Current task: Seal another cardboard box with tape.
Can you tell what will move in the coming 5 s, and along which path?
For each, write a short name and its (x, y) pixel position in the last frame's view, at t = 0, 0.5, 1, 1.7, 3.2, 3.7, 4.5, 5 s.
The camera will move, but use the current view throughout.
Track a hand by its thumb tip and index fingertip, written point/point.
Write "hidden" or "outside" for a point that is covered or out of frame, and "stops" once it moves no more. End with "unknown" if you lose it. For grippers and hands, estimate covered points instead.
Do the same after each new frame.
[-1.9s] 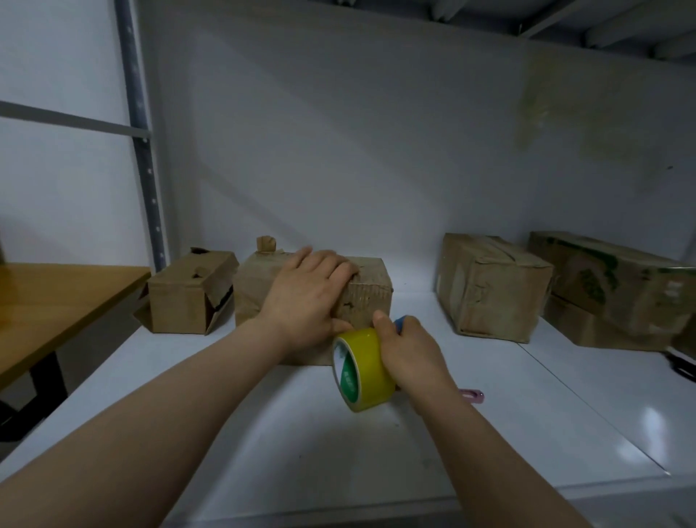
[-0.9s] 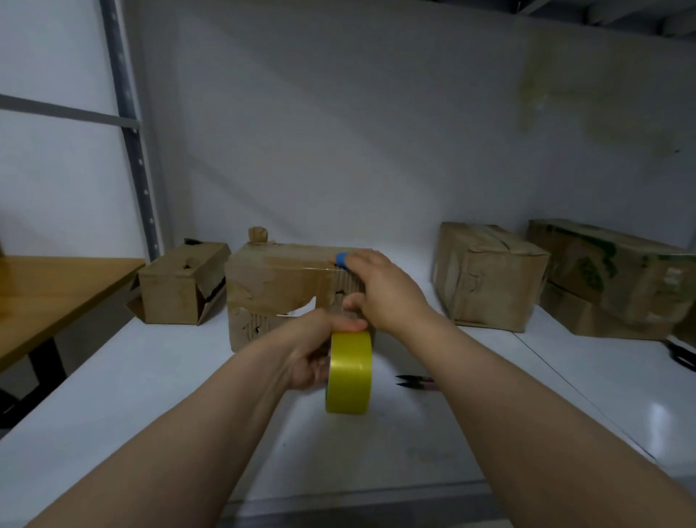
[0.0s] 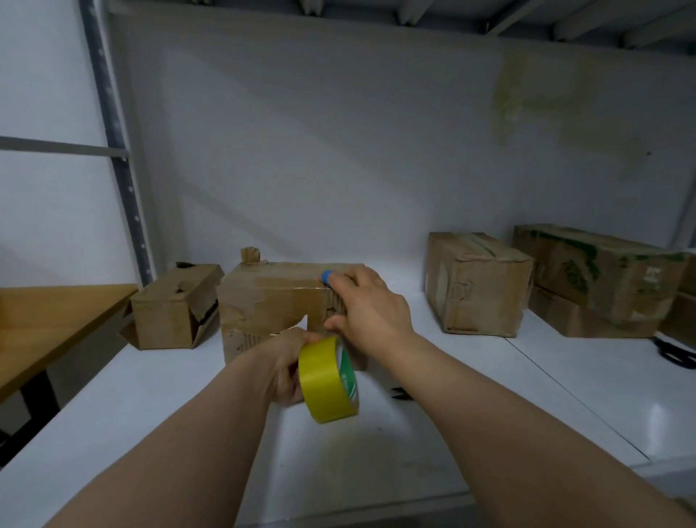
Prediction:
yellow tape roll: (327, 379) (341, 393) (349, 381) (348, 380) (343, 392) (337, 401) (325, 418) (320, 431)
pink thread snips: (405, 394) (405, 394) (405, 394) (405, 394) (344, 357) (396, 377) (410, 375) (410, 375)
left hand: (343, 349)/(345, 360) (321, 366)/(311, 375) (319, 358)/(316, 368) (320, 357)/(319, 372) (318, 371)/(323, 379) unknown
right hand: (326, 317)/(325, 270) (320, 327)/(327, 270) (306, 301)/(326, 269) (401, 337)/(408, 335) (346, 353)/(361, 358) (398, 379)/(406, 373) (342, 328)/(329, 329) (313, 302)/(328, 257)

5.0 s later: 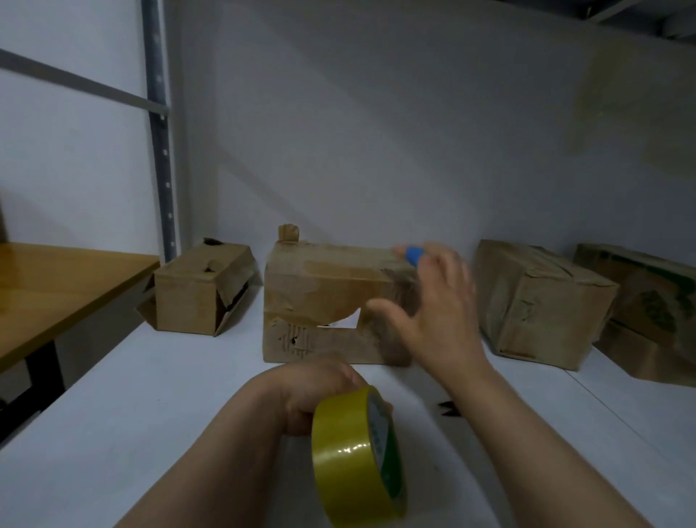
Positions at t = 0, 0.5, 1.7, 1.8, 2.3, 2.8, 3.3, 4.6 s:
brown cardboard box with white shipping label: (339, 304) (340, 303) (366, 304) (384, 313) (399, 321) (398, 320) (381, 326) (393, 325)
yellow tape roll: (358, 457) (358, 460) (344, 450) (331, 456) (289, 337) (274, 319) (262, 379) (307, 391)
left hand: (368, 413)/(369, 415) (376, 409)/(378, 415) (378, 396)/(389, 402) (381, 391)/(384, 400) (244, 282)/(289, 304) (279, 245)/(293, 254) (302, 292)/(288, 319) (358, 313)/(342, 331)
right hand: (367, 304)/(390, 254) (361, 332)/(374, 260) (407, 300)/(390, 255) (427, 310)/(410, 262) (389, 305)/(381, 274) (426, 294)/(403, 291) (394, 267)/(389, 262) (365, 292)/(372, 267)

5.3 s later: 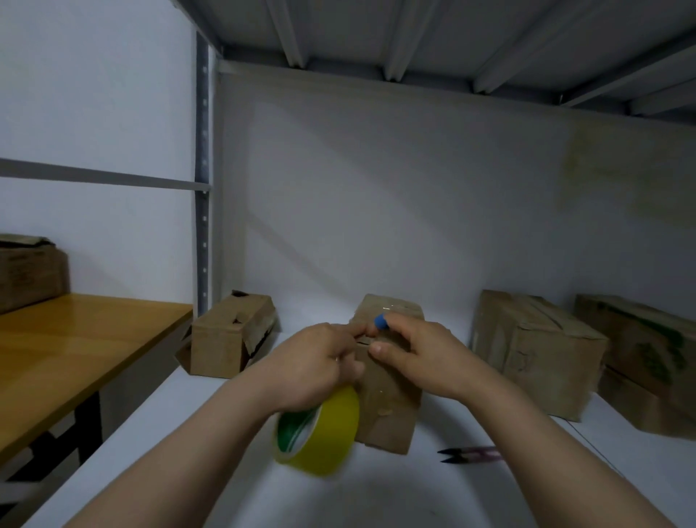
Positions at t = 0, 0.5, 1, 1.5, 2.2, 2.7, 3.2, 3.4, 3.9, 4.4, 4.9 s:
brown cardboard box with white shipping label: (387, 378) (389, 381) (389, 381) (389, 381) (389, 381) (397, 387) (445, 389) (452, 385) (399, 372) (418, 375) (416, 382)
yellow tape roll: (316, 430) (348, 296) (437, 299) (472, 332) (464, 342) (464, 341) (459, 344) (433, 344) (423, 375) (408, 416) (401, 416)
left hand: (365, 360)/(347, 374) (336, 239)/(334, 249) (307, 240)/(305, 243) (314, 304)/(318, 304) (328, 349)/(327, 354) (331, 379)/(332, 377) (440, 401)/(365, 310) (408, 408)/(336, 303) (375, 398)/(339, 313) (372, 403)/(353, 319) (379, 344)/(384, 324)
right hand: (370, 343)/(374, 339) (343, 341)/(353, 333) (424, 293)/(424, 256) (453, 314)/(437, 297) (455, 326)/(428, 308) (453, 326)/(425, 304) (450, 328)/(422, 305) (431, 327)/(410, 290) (398, 326)/(395, 320) (389, 371)/(376, 356) (390, 374)/(376, 361)

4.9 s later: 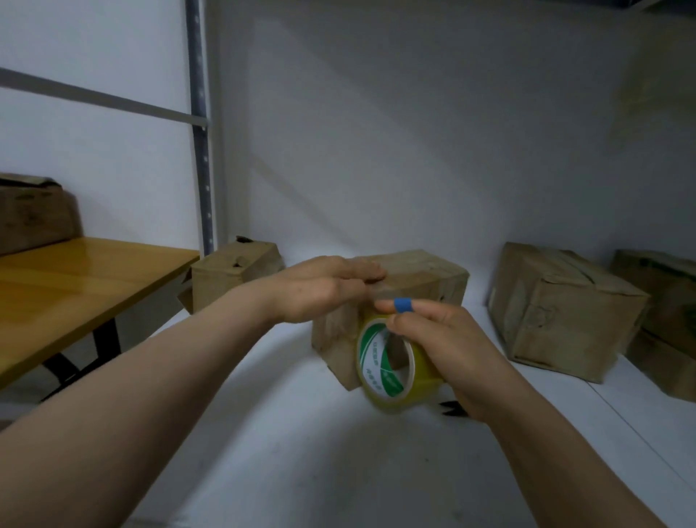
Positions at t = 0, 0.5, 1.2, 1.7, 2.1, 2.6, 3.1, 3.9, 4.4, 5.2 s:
brown cardboard box with white shipping label: (386, 307) (391, 308) (385, 304) (371, 330) (361, 335) (360, 330) (360, 324) (370, 324) (357, 310) (383, 302)
yellow tape roll: (397, 364) (381, 365) (385, 332) (356, 256) (337, 256) (331, 254) (345, 254) (368, 273) (389, 325) (383, 347)
left hand: (377, 288)/(387, 269) (353, 309)/(341, 255) (361, 351)/(317, 256) (364, 313)/(344, 298) (347, 310)/(329, 307) (362, 341)/(310, 245) (357, 334)/(321, 278) (359, 333)/(330, 287) (358, 328)/(327, 289) (349, 336)/(360, 279)
right hand: (388, 320)/(373, 306) (374, 364)/(394, 307) (397, 333)/(384, 314) (370, 256)/(355, 253) (349, 257)/(338, 260) (338, 250)/(332, 259) (363, 221)/(355, 231) (372, 230)/(369, 245) (379, 266)/(378, 286) (386, 278)/(378, 298)

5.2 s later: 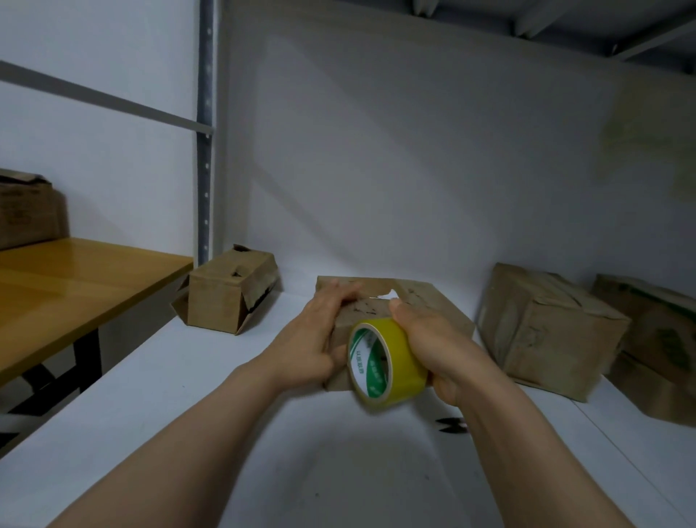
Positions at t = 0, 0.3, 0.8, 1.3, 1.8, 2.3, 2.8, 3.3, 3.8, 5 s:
brown cardboard box with white shipping label: (391, 318) (389, 319) (390, 327) (393, 333) (389, 334) (390, 333) (395, 362) (380, 352) (360, 350) (381, 318)
yellow tape roll: (386, 363) (380, 362) (376, 363) (373, 397) (369, 398) (375, 391) (384, 252) (372, 261) (383, 291) (380, 358)
left hand: (351, 350)/(363, 293) (340, 351)/(366, 305) (348, 379)/(356, 305) (341, 362)/(357, 307) (347, 318)/(336, 283) (327, 287)/(321, 277) (331, 308)/(338, 351) (356, 338)/(344, 261) (360, 330)/(356, 259) (353, 318)/(358, 280)
right hand: (391, 294)/(382, 314) (386, 300)/(372, 318) (389, 341)/(370, 354) (365, 345)/(365, 365) (367, 372)/(348, 377) (369, 353)/(345, 366) (366, 243)/(360, 247) (369, 239)/(355, 251) (379, 254)/(362, 271) (376, 309)/(356, 347)

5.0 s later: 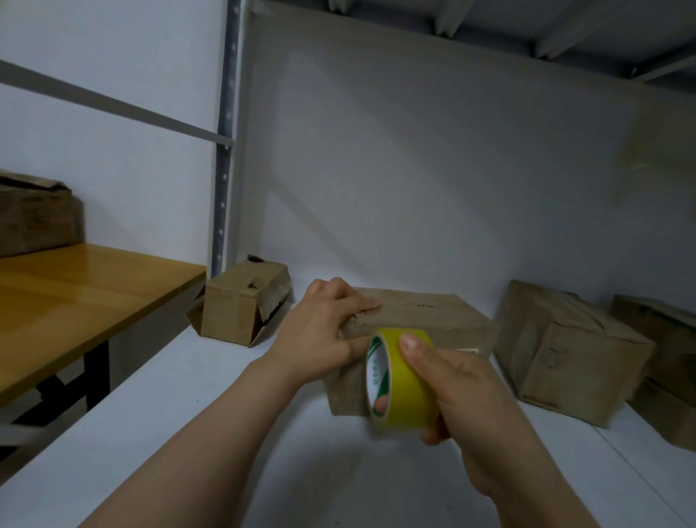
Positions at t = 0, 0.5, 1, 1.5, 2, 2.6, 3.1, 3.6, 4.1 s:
brown cardboard box with white shipping label: (407, 337) (423, 358) (423, 355) (414, 358) (414, 363) (418, 361) (413, 356) stops
yellow tape roll: (401, 378) (380, 366) (380, 366) (380, 366) (377, 372) (331, 417) (345, 409) stops
pink thread snips: hidden hidden (488, 436) hidden hidden hidden hidden (402, 393) (408, 422)
left hand: (375, 336)/(378, 296) (358, 331)/(381, 304) (355, 332)/(378, 296) (359, 324)/(373, 287) (409, 328)/(365, 314) (362, 380)/(369, 378) (365, 360)/(364, 368) stops
right hand: (403, 329)/(382, 367) (493, 463)/(511, 446) (463, 377)/(446, 369) (372, 312)/(375, 293) (379, 312)/(372, 294) (357, 325)/(370, 293) (383, 288)/(385, 270) (413, 339)/(399, 349) (414, 430)/(409, 432)

